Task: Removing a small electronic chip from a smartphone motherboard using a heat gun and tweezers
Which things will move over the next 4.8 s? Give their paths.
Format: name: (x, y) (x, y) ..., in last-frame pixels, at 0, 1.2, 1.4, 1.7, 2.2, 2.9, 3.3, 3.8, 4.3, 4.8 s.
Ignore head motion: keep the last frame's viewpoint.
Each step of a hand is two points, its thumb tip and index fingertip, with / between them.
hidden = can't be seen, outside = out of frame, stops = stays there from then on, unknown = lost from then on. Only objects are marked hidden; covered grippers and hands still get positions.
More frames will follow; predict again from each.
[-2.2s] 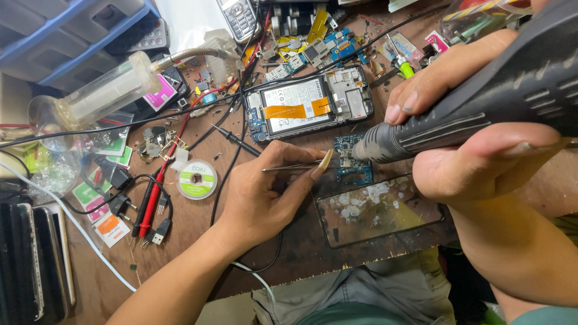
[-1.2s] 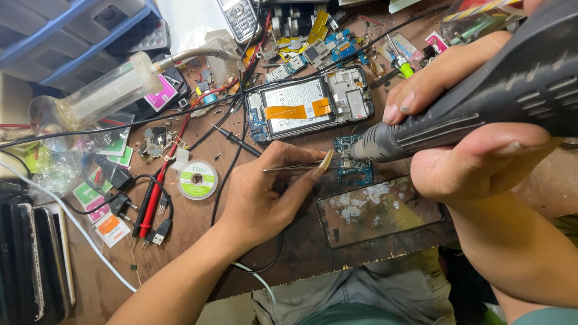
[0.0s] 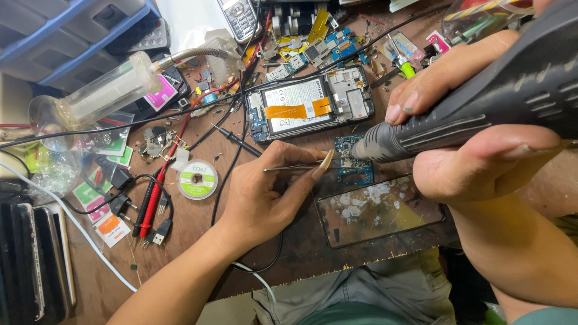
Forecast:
black heat gun: (479, 101) (481, 101) (481, 101) (480, 101) (481, 102) (482, 102) (479, 104) (479, 103) (466, 106) (452, 114)
right hand: (525, 141)/(523, 6) (523, 137)/(523, 21) (520, 139)/(521, 31) (520, 141)/(524, 23) (522, 141)/(526, 11) (521, 142)/(522, 31) (536, 140)/(512, 47) (538, 139)/(489, 66) (508, 135)/(449, 77) (483, 146)/(422, 100)

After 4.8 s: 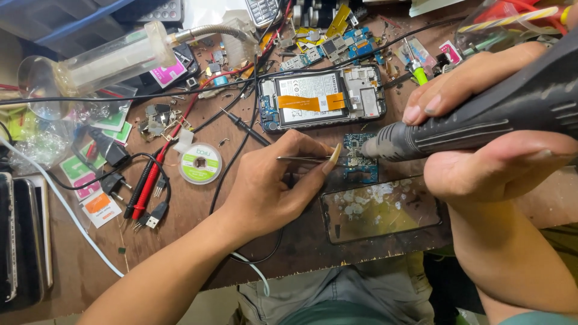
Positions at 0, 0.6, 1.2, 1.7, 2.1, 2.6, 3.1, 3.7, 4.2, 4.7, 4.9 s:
black heat gun: (490, 112) (478, 119) (482, 114) (487, 119) (486, 119) (485, 120) (486, 116) (483, 118) (487, 115) (487, 117) (484, 120)
right hand: (538, 140)/(451, 100) (535, 156)/(451, 100) (540, 148)/(458, 97) (553, 162)/(451, 104) (547, 160)/(453, 102) (544, 156)/(453, 104) (546, 151)/(454, 102) (544, 157)/(453, 101) (544, 151)/(459, 97) (550, 155)/(456, 100) (543, 156)/(449, 106)

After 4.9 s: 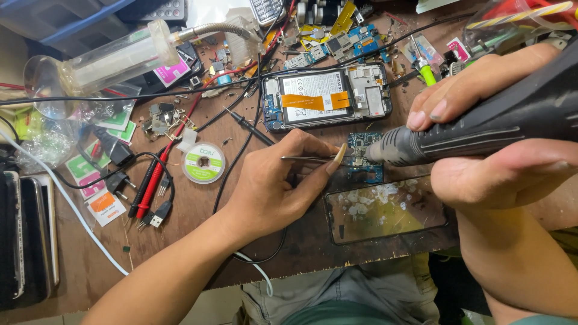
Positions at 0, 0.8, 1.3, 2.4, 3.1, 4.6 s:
black heat gun: (495, 119) (496, 118) (499, 115) (516, 110) (530, 111) (524, 111)
right hand: (559, 158)/(458, 104) (560, 154)/(463, 100) (564, 156)/(462, 101) (557, 155)/(547, 31) outside/(468, 85) outside/(481, 71)

